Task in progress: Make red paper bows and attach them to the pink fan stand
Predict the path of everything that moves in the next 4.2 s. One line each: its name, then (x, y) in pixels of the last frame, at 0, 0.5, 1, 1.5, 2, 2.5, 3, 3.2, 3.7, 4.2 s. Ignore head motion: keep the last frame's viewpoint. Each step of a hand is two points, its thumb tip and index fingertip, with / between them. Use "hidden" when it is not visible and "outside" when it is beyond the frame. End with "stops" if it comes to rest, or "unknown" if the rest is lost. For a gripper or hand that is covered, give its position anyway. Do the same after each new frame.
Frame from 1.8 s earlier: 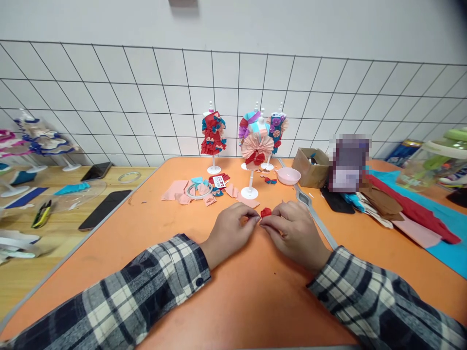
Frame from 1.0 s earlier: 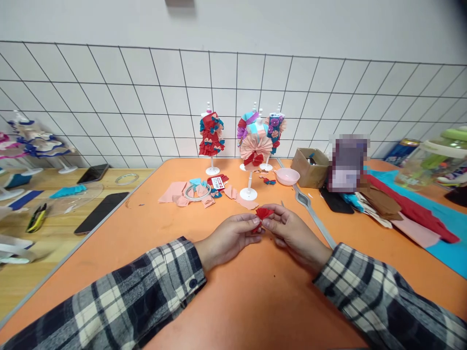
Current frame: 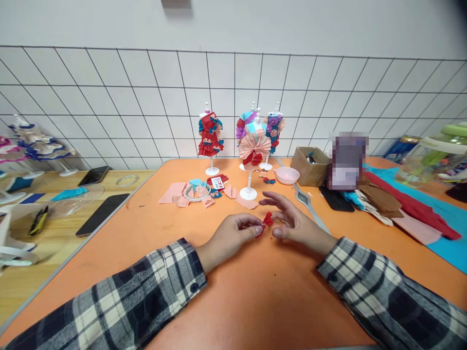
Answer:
red pleated paper bow: (267, 221) (269, 226) (266, 223) (263, 218) (264, 216) (262, 218) (259, 219) (257, 217) (260, 215) (256, 221)
left hand: (265, 230)/(264, 231) (265, 232)/(266, 233) (265, 233)/(264, 233) (268, 229)/(264, 228) (267, 227)/(266, 218) (263, 219)/(265, 222) (255, 213)/(260, 221) (262, 221)/(260, 221) (263, 222)/(262, 220) (264, 229)/(260, 214)
right hand: (271, 231)/(264, 200) (269, 227)/(269, 226) (265, 224)/(266, 226) (267, 216)/(267, 218) (266, 216)/(263, 211) (269, 216)/(266, 202) (269, 216)/(267, 201) (270, 216)/(268, 200) (268, 215)/(268, 202) (265, 222)/(263, 203)

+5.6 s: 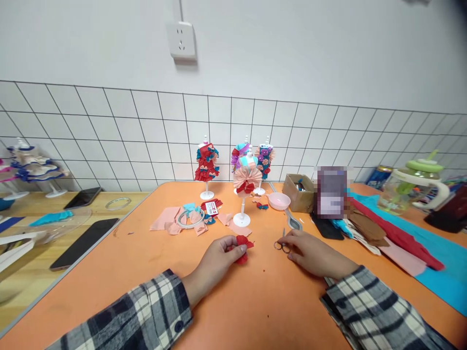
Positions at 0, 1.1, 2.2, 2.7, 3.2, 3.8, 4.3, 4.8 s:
red pleated paper bow: (243, 247) (246, 249) (231, 243) (234, 239) (237, 244) stops
left hand: (250, 246)/(249, 250) (251, 252)/(248, 256) (236, 246)/(238, 247) (240, 243)/(236, 248) (241, 248)/(241, 252) stops
right hand: (289, 253)/(277, 245) (344, 202)/(336, 195) (352, 185)/(348, 177) unknown

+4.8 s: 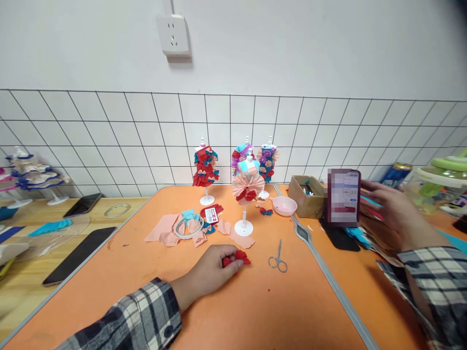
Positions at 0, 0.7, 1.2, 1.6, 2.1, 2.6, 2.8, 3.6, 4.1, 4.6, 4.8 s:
red pleated paper bow: (239, 258) (234, 250) (235, 251) (234, 249) (234, 250) (229, 242) (231, 246) (241, 258) stops
small metal scissors: (278, 259) (286, 246) (291, 238) (284, 248) (282, 250) (276, 247) (265, 265) (258, 281) stops
left hand: (240, 264)/(244, 267) (236, 256)/(238, 259) (236, 256)/(235, 261) (236, 255)/(234, 261) (237, 257)/(234, 262) (236, 246)/(234, 250) (239, 248)/(238, 252) (250, 267)/(248, 267) (249, 266)/(246, 270) stops

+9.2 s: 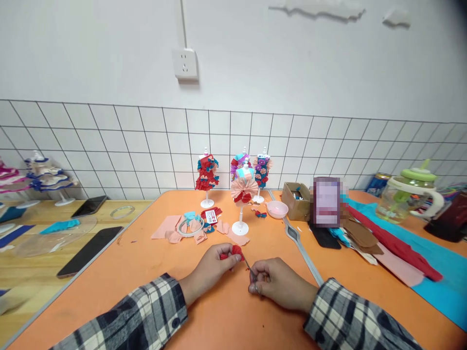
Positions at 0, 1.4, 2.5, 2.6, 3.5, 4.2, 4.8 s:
red pleated paper bow: (236, 252) (245, 254) (257, 237) (254, 230) (244, 205) (249, 204) (249, 200)
small metal scissors: (251, 272) hidden (261, 253) stops
white mannequin stand with pink paper fan: (243, 194) (243, 194) (243, 194) (243, 194) (251, 195) (254, 193) (256, 193)
left hand: (244, 257)/(238, 262) (246, 266)/(242, 252) (241, 256)/(236, 232) (236, 240)/(231, 221) (247, 221)/(252, 219) (249, 224)/(253, 221) (249, 222)/(253, 223)
right hand: (250, 290)/(253, 289) (250, 254)/(252, 253) (261, 239)/(260, 237) (258, 230)/(258, 229) (246, 207)/(250, 209) (252, 207)/(255, 211) (254, 207)/(257, 210)

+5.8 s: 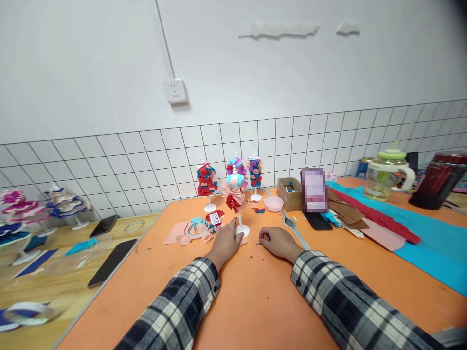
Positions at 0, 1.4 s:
left hand: (242, 234)/(241, 225) (238, 249)/(240, 243)
right hand: (263, 240)/(262, 241) (241, 221)/(243, 222)

